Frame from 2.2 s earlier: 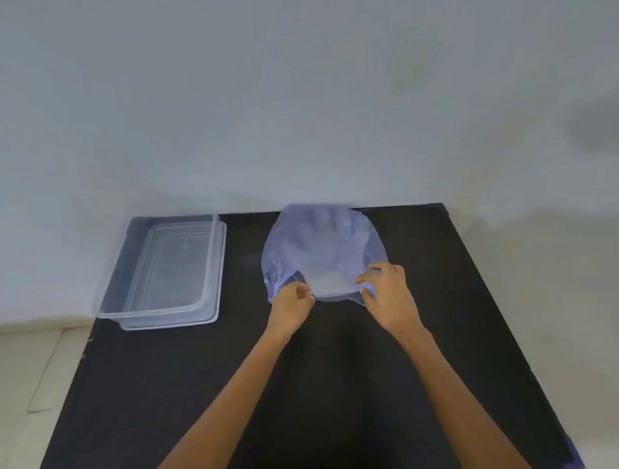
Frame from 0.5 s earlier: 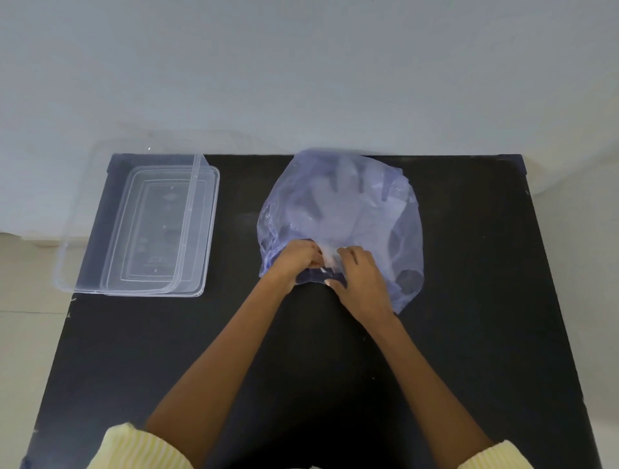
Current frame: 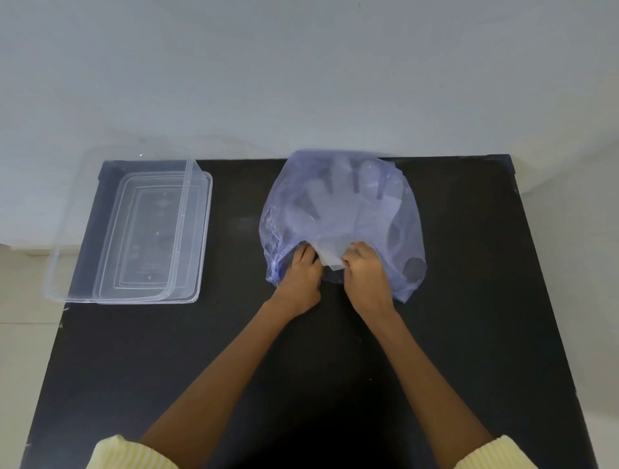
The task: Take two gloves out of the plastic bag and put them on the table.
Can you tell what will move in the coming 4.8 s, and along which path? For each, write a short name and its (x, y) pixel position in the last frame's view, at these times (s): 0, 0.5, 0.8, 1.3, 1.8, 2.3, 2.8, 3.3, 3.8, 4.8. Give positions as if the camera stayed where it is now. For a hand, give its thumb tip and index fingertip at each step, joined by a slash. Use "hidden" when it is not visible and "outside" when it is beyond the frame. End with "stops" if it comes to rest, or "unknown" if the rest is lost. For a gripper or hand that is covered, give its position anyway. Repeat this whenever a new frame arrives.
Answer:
clear plastic glove: (343, 215) (347, 263) (349, 288) (334, 329) (322, 364) (320, 375) stops
left hand: (316, 277)/(328, 246) (309, 288)/(306, 271) (314, 278)/(318, 270) (304, 335)/(284, 323) (277, 392)/(265, 365) (245, 431)/(242, 408) (264, 427)/(249, 411) (268, 427)/(252, 406) stops
right hand: (347, 271)/(345, 265) (350, 338)/(346, 319) (348, 373)/(343, 358) (319, 420)/(318, 405) (346, 422)/(354, 385) (321, 447)/(320, 413) (280, 453)/(287, 423) (282, 434)/(285, 425) (274, 444)/(283, 426) (284, 430)/(289, 426)

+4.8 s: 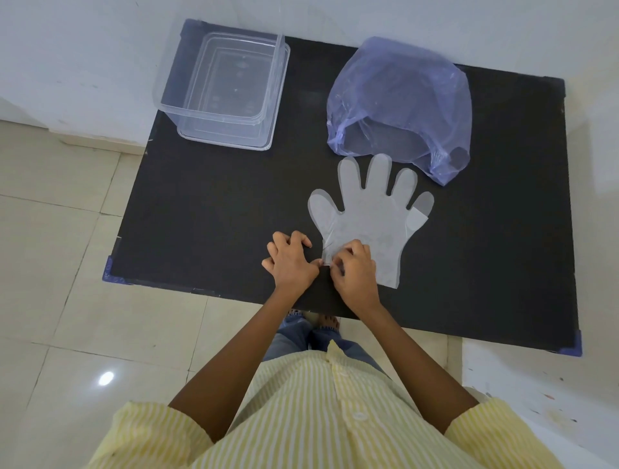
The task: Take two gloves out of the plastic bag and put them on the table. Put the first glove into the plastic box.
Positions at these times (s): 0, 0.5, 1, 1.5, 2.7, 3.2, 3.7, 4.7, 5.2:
clear plastic glove: (369, 222) (366, 221) (366, 221) (366, 219) (442, 211) (511, 242) (551, 286) (528, 303) (495, 283)
left hand: (320, 257)/(307, 241) (319, 256)/(308, 240) (320, 248)/(319, 255) (323, 252)/(326, 247) (366, 262)/(371, 218) (366, 266)/(377, 215) (489, 296)/(462, 298) (505, 295)/(518, 274) (494, 274)/(500, 228)
right hand: (333, 259)/(336, 260) (358, 247)/(357, 248) (345, 254)/(349, 250) (352, 244)/(350, 245) (486, 223)/(476, 223) (575, 279)/(567, 273) (550, 342)/(544, 332) (554, 345)/(550, 342) (516, 298)/(519, 290)

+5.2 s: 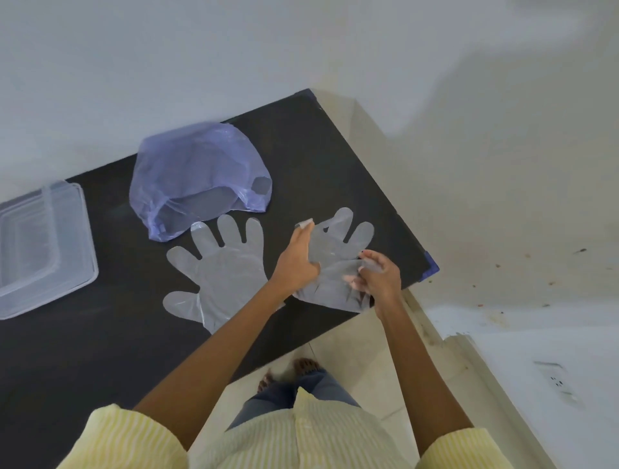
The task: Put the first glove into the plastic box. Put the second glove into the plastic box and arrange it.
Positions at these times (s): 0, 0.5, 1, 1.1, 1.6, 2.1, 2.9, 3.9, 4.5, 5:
clear plastic glove: (337, 263) (232, 237) (5, 210) outside (13, 229) (25, 237) (18, 235) (27, 246) stops
clear plastic glove: (227, 276) (227, 276) (227, 276) (227, 276) (227, 276) (227, 276) (227, 276) (225, 282) (235, 263) (201, 263)
left hand: (326, 258)/(310, 221) (213, 230)/(186, 202) outside outside outside (11, 266)/outside (20, 253)/(5, 231) (194, 294)/(168, 299) (200, 269)/(198, 258) (136, 254)/(191, 251)
right hand: (359, 263)/(362, 254) (254, 223)/(263, 200) (19, 202)/(14, 171) (6, 213)/outside (24, 227)/(24, 217) (36, 243)/(26, 206) (15, 258)/(25, 238) (235, 277)/(239, 265) (206, 280)/(219, 274) (200, 236)/(192, 235)

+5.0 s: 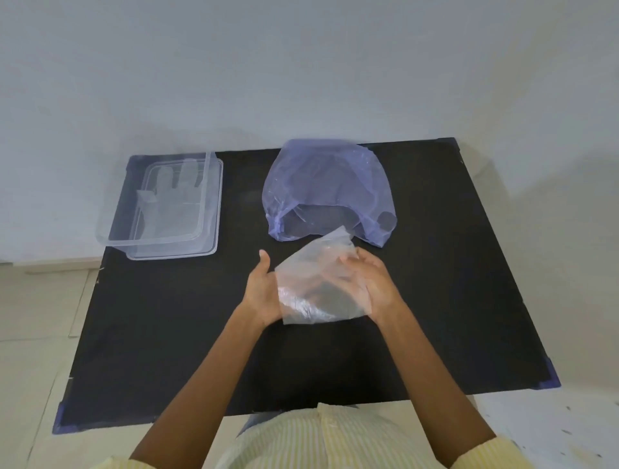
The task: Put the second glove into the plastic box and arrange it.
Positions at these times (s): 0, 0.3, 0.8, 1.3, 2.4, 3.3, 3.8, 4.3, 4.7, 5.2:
clear plastic glove: (319, 280) (329, 290) (336, 273) (279, 232) (185, 204) (191, 206) stops
left hand: (267, 250)/(314, 266) (302, 275)/(311, 290) (343, 252)/(344, 229) (261, 218)/(276, 193) (152, 201)/(147, 184) (154, 197)/(151, 184) (163, 229)/(157, 205) (158, 180)/(157, 169) (155, 168)/(159, 166) (156, 168)/(160, 168)
right hand: (337, 259)/(332, 256) (346, 302)/(343, 292) (311, 309)/(312, 301) (265, 237)/(269, 235) (182, 213)/(195, 188) (187, 221)/(199, 207) (187, 222)/(200, 211) (184, 223)/(197, 203) (190, 224)/(200, 203) (184, 218)/(196, 198)

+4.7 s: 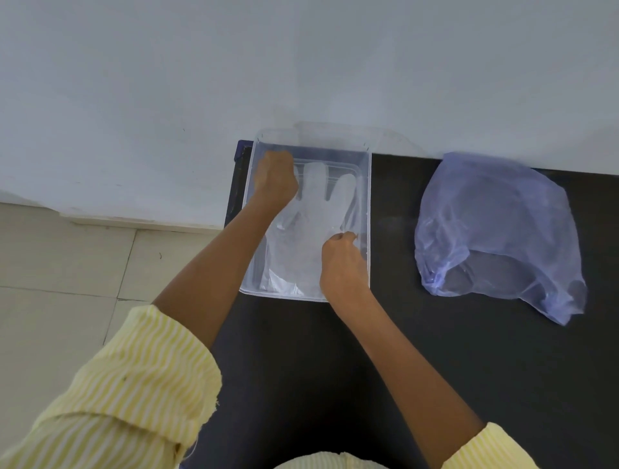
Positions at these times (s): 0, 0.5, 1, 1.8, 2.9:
left hand: (283, 172)/(282, 167) (285, 174)/(284, 170) (273, 181)/(273, 181) (283, 195)/(287, 161) (326, 201)/(319, 170)
right hand: (330, 262)/(340, 232) (329, 257)/(341, 228) (306, 267)/(302, 245) (297, 276)/(298, 252) (298, 278)/(310, 262)

